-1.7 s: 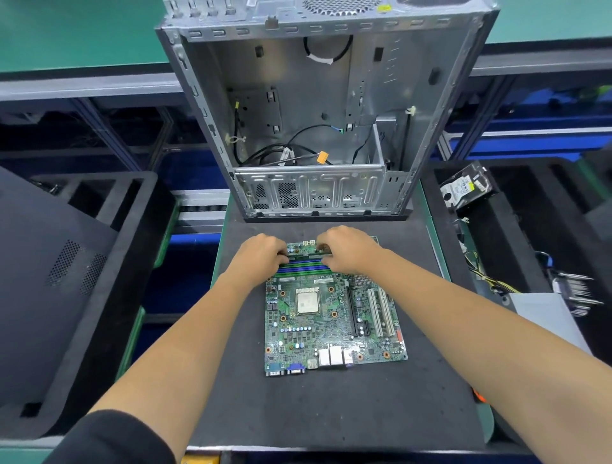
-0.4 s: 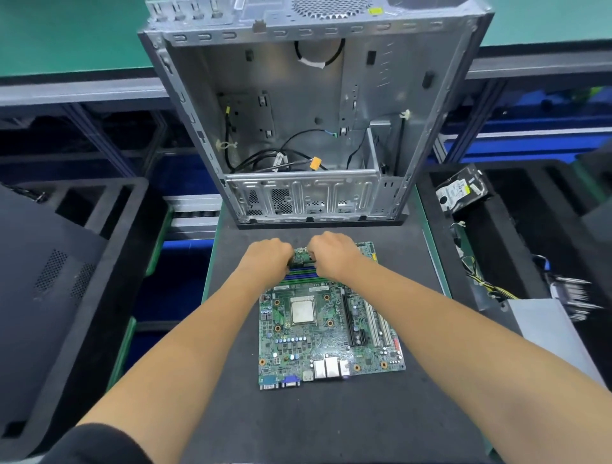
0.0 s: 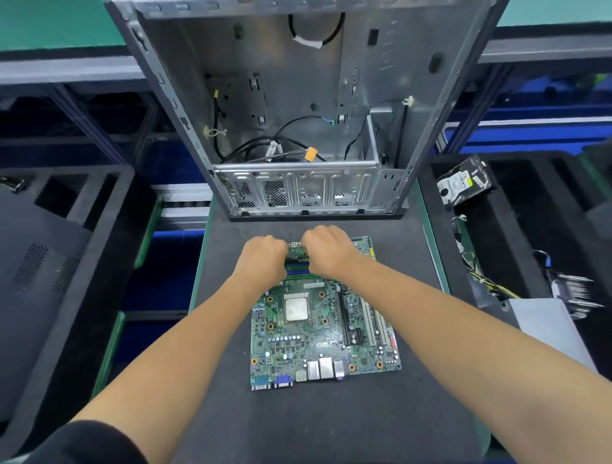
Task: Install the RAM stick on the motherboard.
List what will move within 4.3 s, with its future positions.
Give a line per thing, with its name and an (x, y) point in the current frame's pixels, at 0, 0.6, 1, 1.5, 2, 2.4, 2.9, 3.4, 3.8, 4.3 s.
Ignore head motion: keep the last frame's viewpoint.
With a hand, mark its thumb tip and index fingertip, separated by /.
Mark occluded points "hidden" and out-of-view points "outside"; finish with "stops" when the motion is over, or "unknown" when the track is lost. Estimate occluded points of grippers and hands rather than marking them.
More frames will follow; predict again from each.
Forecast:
green motherboard: (322, 314) (322, 314) (322, 314) (322, 314) (322, 314) (322, 316) (322, 317) (324, 327) stops
RAM stick: (296, 262) (301, 269) (297, 272) (295, 270) (305, 269) (313, 279) stops
left hand: (271, 260)/(274, 262) (272, 251)/(267, 248) (264, 251)/(247, 269) (250, 262)/(252, 264) (273, 251)/(274, 250) (294, 255)/(299, 254) (295, 251)/(297, 256) (298, 261)/(299, 264) (311, 304)/(305, 264) (271, 264)/(242, 263)
right hand: (319, 254)/(316, 254) (328, 244)/(337, 245) (328, 245)/(341, 258) (328, 253)/(339, 260) (328, 250)/(341, 257) (341, 279)/(341, 246) (342, 283)/(343, 267) (348, 288)/(348, 276) (322, 300)/(321, 257) (334, 267)/(372, 245)

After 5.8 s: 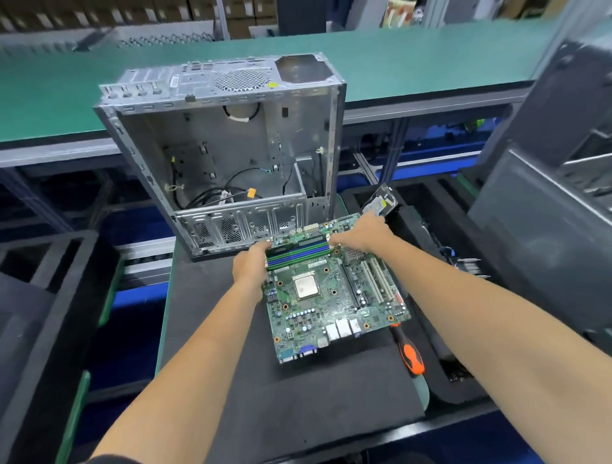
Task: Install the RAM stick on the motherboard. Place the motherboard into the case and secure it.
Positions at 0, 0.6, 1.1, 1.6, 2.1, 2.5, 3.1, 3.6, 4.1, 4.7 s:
green motherboard: (331, 287) (410, 253) (433, 234) (423, 226) (416, 232) (414, 234) (418, 230) (401, 224) stops
open metal computer case: (234, 161) (234, 161) (234, 161) (234, 161) (234, 161) (234, 161) (234, 161) (234, 161) (250, 155) (246, 157)
RAM stick: (297, 246) (375, 215) (403, 198) (396, 194) (389, 202) (390, 205) (383, 207) stops
left hand: (267, 242)/(262, 253) (347, 218)/(335, 225) (378, 203)/(365, 207) (373, 198)/(362, 203) (371, 205)/(362, 207) (373, 212)/(362, 212) (360, 220)/(349, 214) (262, 229)/(259, 226) (212, 220)/(209, 214) (237, 201)/(228, 206)
right hand: (328, 240)/(364, 222) (401, 212)/(430, 195) (425, 197)/(454, 180) (416, 194)/(440, 182) (410, 202)/(435, 190) (411, 204)/(438, 191) (390, 187)/(400, 180) (288, 193)/(293, 189) (245, 200)/(261, 202) (247, 202)/(273, 202)

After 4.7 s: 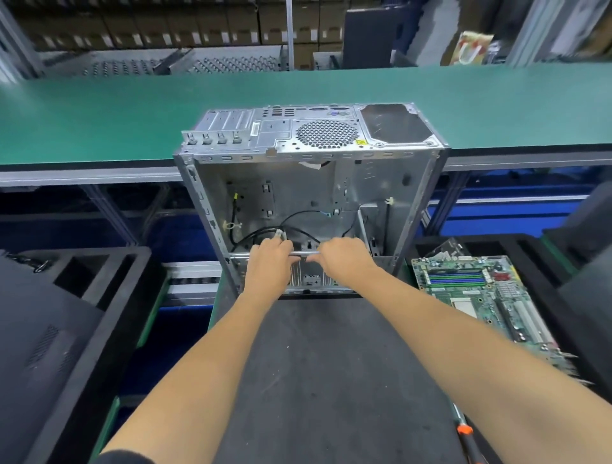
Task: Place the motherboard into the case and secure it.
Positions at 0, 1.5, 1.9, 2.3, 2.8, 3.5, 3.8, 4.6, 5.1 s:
open metal computer case: (311, 203) (270, 350) (277, 356) (277, 362) (285, 349) (290, 361) (284, 363) (326, 310) (315, 298)
left hand: (296, 250)/(286, 254) (256, 296)/(231, 318) (259, 287)/(241, 300) (260, 294)/(258, 290) (250, 325)/(202, 293) (249, 339)/(223, 287) (253, 314)/(253, 265) (303, 264)/(306, 231) (301, 253)/(305, 220)
right hand: (306, 252)/(334, 256) (257, 314)/(272, 319) (252, 347)/(250, 366) (250, 342)/(268, 360) (276, 260)/(259, 240) (285, 257)/(272, 248) (342, 256)/(339, 259) (412, 277)/(413, 270) (394, 270)/(401, 267)

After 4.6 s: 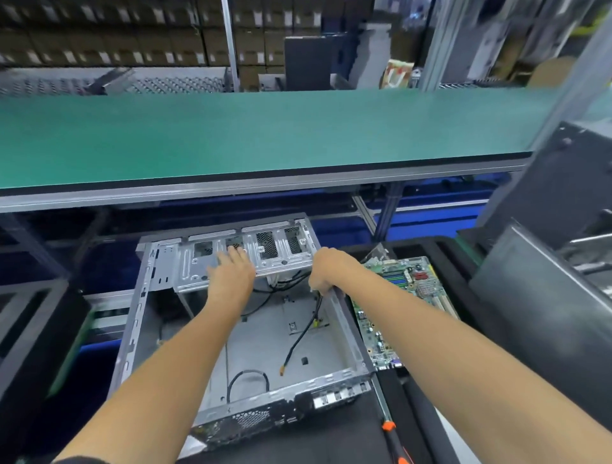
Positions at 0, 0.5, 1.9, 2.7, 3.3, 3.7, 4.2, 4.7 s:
green motherboard: (406, 301) (406, 301) (422, 314) (422, 288) (383, 233) (249, 277) (220, 331) (234, 347)
open metal computer case: (249, 325) (237, 314) stops
RAM stick: (390, 273) hidden hidden (383, 251) (344, 189) (226, 228) (212, 282) (225, 302)
left hand: (227, 282)/(229, 248) (226, 270)/(229, 237) (392, 291)/(382, 287) (385, 278)/(354, 274) (318, 212)/(319, 218) (189, 254)/(182, 249) (177, 299)/(158, 302) (198, 314)/(181, 314)
right hand: (332, 283)/(332, 277) (316, 279)/(321, 275) (408, 275)/(419, 273) (421, 270)/(450, 263) (384, 210)/(409, 225) (267, 247)/(295, 260) (243, 297)/(272, 284) (255, 315)/(278, 305)

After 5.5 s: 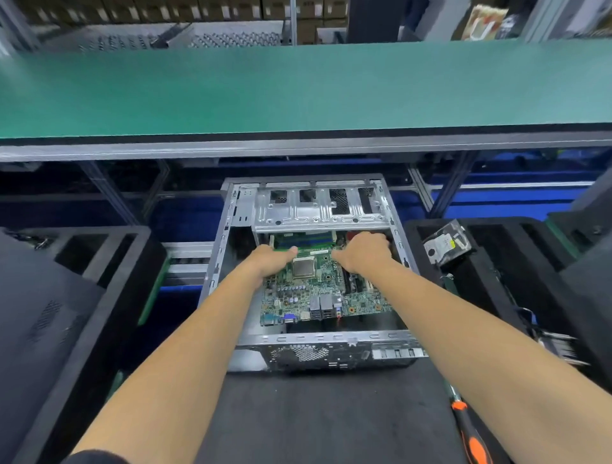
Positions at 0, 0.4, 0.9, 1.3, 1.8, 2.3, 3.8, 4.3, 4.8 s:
black cable with white label: (299, 320) (299, 320) (299, 320) (303, 324) (307, 326) (306, 326) (272, 320) (264, 327) (263, 329)
left hand: (299, 245)/(268, 248) (298, 249)/(270, 252) (298, 262)/(266, 253) (309, 316)/(293, 319) (302, 325)/(300, 320) (295, 332)/(297, 312) (274, 295)/(303, 284) (286, 307)/(275, 311) (283, 316)/(288, 314)
right hand: (332, 248)/(365, 259) (330, 249)/(366, 248) (327, 250)/(354, 258) (312, 265)/(323, 262) (318, 316)/(323, 300) (320, 316)/(319, 301) (323, 333)/(320, 314) (330, 328)/(327, 313) (328, 329)/(325, 314)

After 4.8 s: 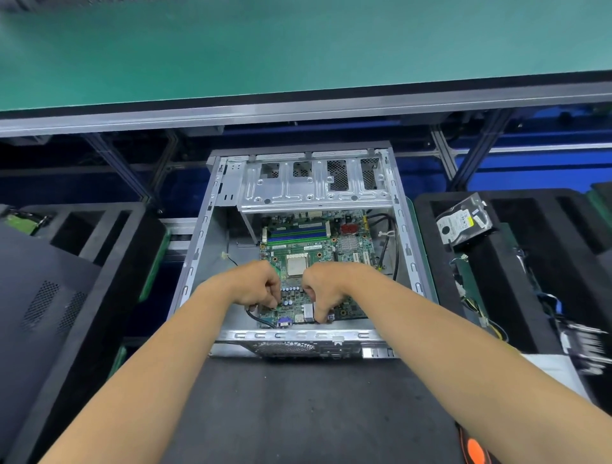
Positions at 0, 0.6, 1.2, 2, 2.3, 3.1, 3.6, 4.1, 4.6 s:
left hand: (273, 303)/(278, 301) (280, 314)/(285, 307) (277, 312)/(277, 305) (271, 309)/(274, 304) (271, 309)/(273, 305) (274, 317)/(272, 309) (275, 310)/(273, 305) (274, 312)/(272, 309) (289, 303)/(277, 300)
right hand: (321, 319)/(319, 302) (319, 318)/(318, 300) (321, 317)/(320, 301) (322, 318)/(320, 302) (321, 318)/(319, 301) (321, 317)/(320, 301) (320, 318)/(318, 301) (322, 318)/(319, 301) (309, 298)/(315, 291)

